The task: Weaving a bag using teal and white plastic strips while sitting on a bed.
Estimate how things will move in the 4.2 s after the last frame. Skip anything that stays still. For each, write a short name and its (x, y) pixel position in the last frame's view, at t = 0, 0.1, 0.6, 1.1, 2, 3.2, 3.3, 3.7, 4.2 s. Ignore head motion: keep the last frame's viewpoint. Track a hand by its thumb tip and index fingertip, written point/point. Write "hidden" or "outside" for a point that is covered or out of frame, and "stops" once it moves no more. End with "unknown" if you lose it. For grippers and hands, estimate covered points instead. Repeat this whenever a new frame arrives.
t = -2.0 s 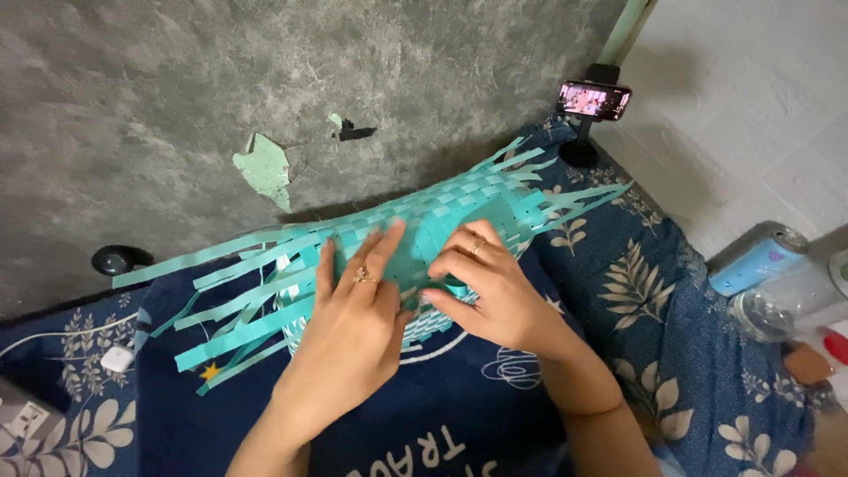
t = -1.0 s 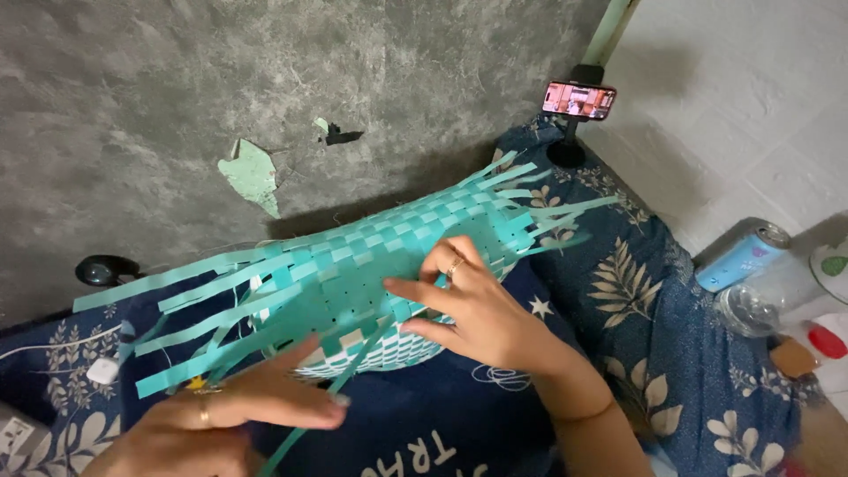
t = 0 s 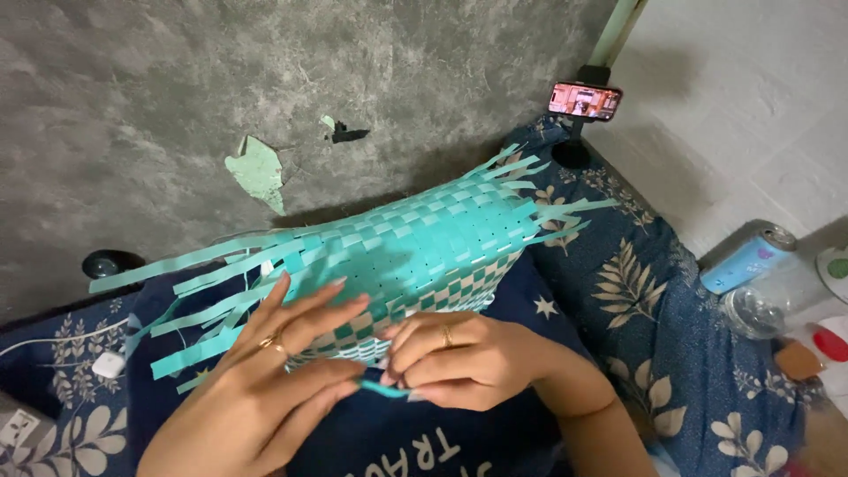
teal and white woven bag: (391, 265) (391, 265) (396, 263) (389, 264) (385, 269) (376, 272) stops
teal plastic strip: (382, 388) (388, 367) (418, 293) (421, 295) (386, 318) (311, 361) (307, 366) (280, 405) (305, 381)
left hand: (350, 393)/(364, 384) (357, 369)/(387, 328) (376, 328)/(375, 242) (372, 337)/(377, 250) (373, 334)/(361, 274) (302, 391)/(271, 415) (297, 401)/(261, 429) (263, 432)/(290, 444) (284, 433)/(260, 464)
right hand: (414, 396)/(401, 391) (422, 374)/(406, 373) (431, 308)/(430, 306) (417, 302)/(432, 315) (390, 307)/(401, 306) (391, 319)/(381, 268) stops

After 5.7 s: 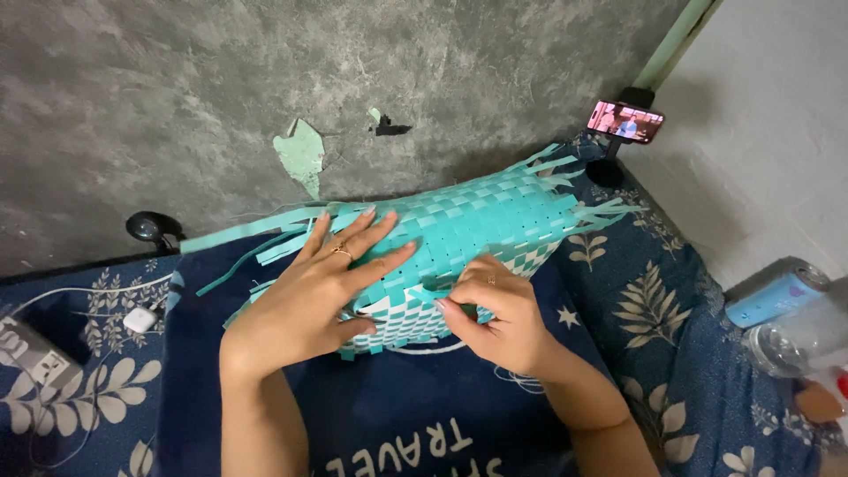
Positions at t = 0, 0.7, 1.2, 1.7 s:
teal plastic strip: (437, 293) (439, 290) (412, 296) (374, 331)
left hand: (373, 329)/(417, 246) (370, 320)/(415, 246) (372, 310)/(419, 250) (389, 370)/(390, 288)
right hand: (438, 302)/(452, 315) (442, 298)/(451, 306) (403, 302)/(414, 305) (396, 307)/(425, 312)

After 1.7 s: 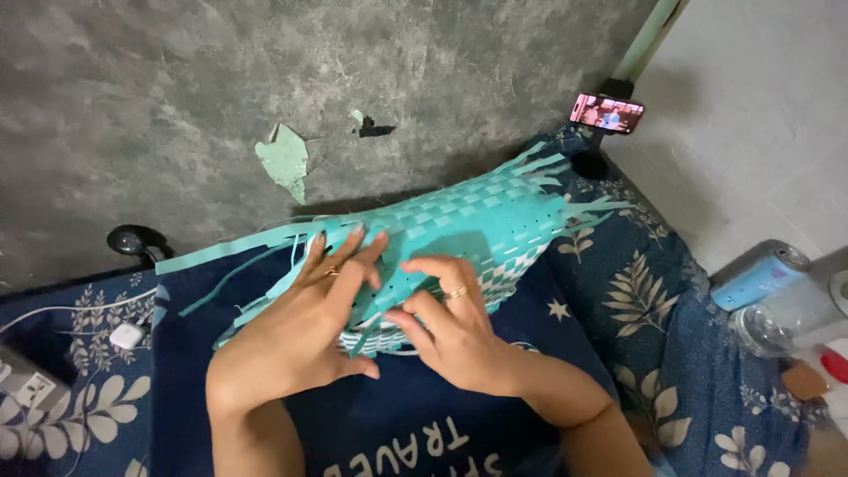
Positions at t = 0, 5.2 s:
teal and white woven bag: (424, 252) (379, 268)
smartphone: (606, 113) (629, 84)
right hand: (384, 313)/(414, 316) (597, 113)/(647, 85)

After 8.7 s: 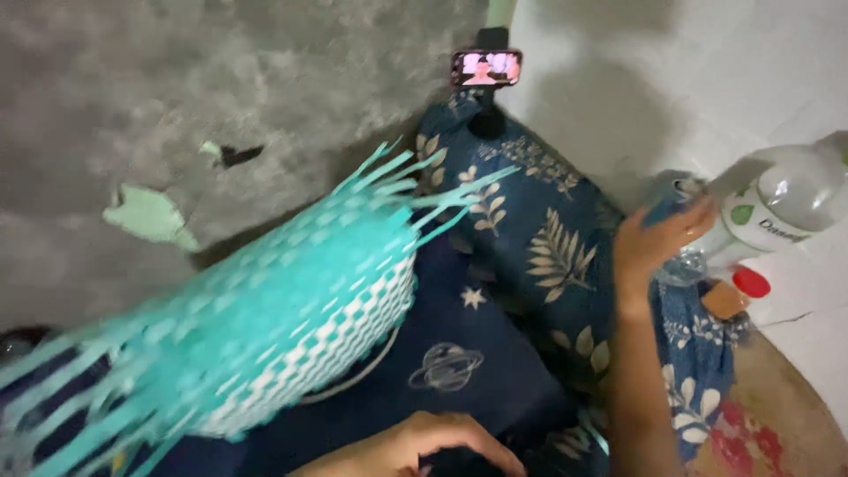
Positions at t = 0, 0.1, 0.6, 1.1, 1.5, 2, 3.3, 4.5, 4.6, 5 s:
light blue drink can: (672, 203) (674, 196) (637, 184) outside outside outside outside outside outside hidden
right hand: (646, 208)/(701, 201) (636, 197)/(712, 198) (611, 190)/(660, 169) outside unknown

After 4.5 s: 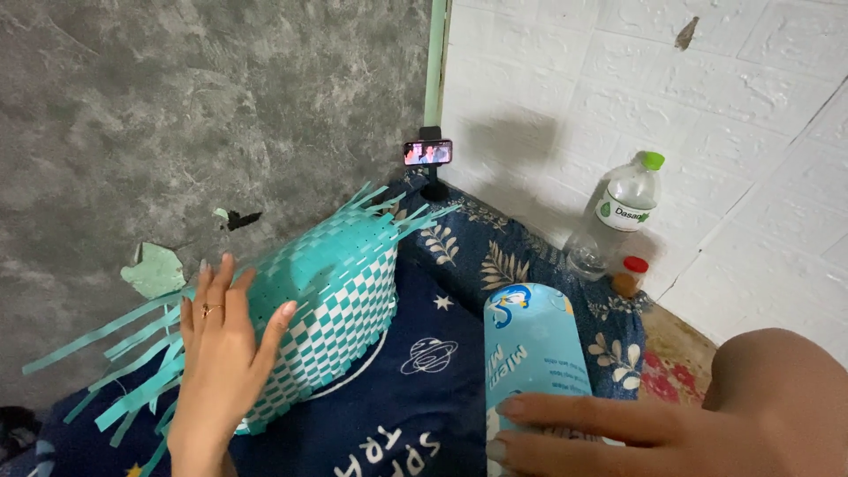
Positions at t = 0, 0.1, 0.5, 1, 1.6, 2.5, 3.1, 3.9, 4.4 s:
teal and white woven bag: (305, 311) (305, 311) (305, 311) (305, 311) (311, 308) (310, 303) (310, 306) (295, 320) (264, 383)
light blue drink can: (535, 362) (536, 361) (518, 364) (502, 240) (562, 232) (565, 227) stops
left hand: (287, 313)/(253, 273) (289, 315)/(255, 275) (290, 315)/(250, 277) (294, 318)/(255, 270) (297, 319)/(259, 278) (311, 342)/(253, 268) (310, 339)/(255, 269) (306, 332)/(250, 262) (205, 427)/(180, 381)
right hand: outside outside outside/(486, 453) (512, 252)/(492, 209) (569, 214)/(567, 200) (593, 225)/(576, 229) (539, 221)/(536, 232) (443, 161)/(443, 143) (426, 145)/(430, 137)

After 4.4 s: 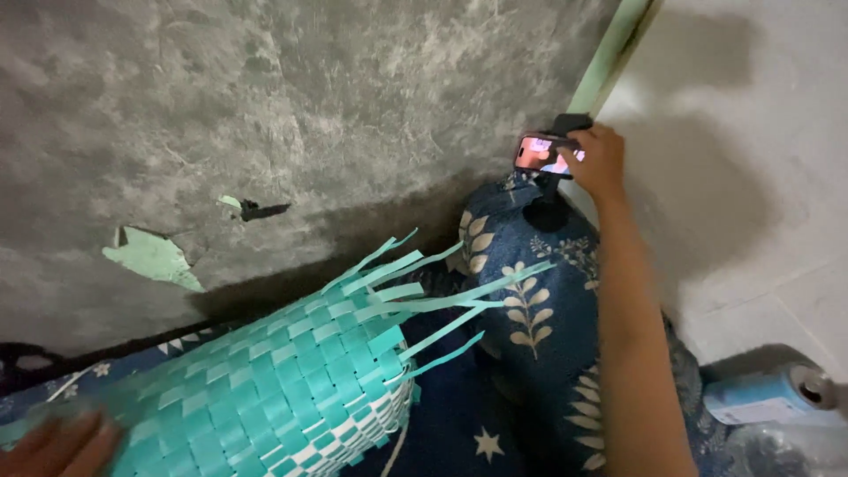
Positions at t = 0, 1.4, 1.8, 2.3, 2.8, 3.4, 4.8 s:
teal and white woven bag: (258, 404) (240, 472) outside (245, 462) stops
smartphone: (551, 155) (680, 251) (738, 278) (703, 260) (677, 251) (658, 272) (677, 274)
left hand: outside/(130, 427) outside outside outside/(108, 469) stops
right hand: (559, 148)/(569, 136) (656, 291)/(679, 261) (701, 310)/(727, 287) (662, 294)/(698, 261) (647, 282)/(668, 248) (631, 294)/(656, 272) (638, 318)/(667, 269)

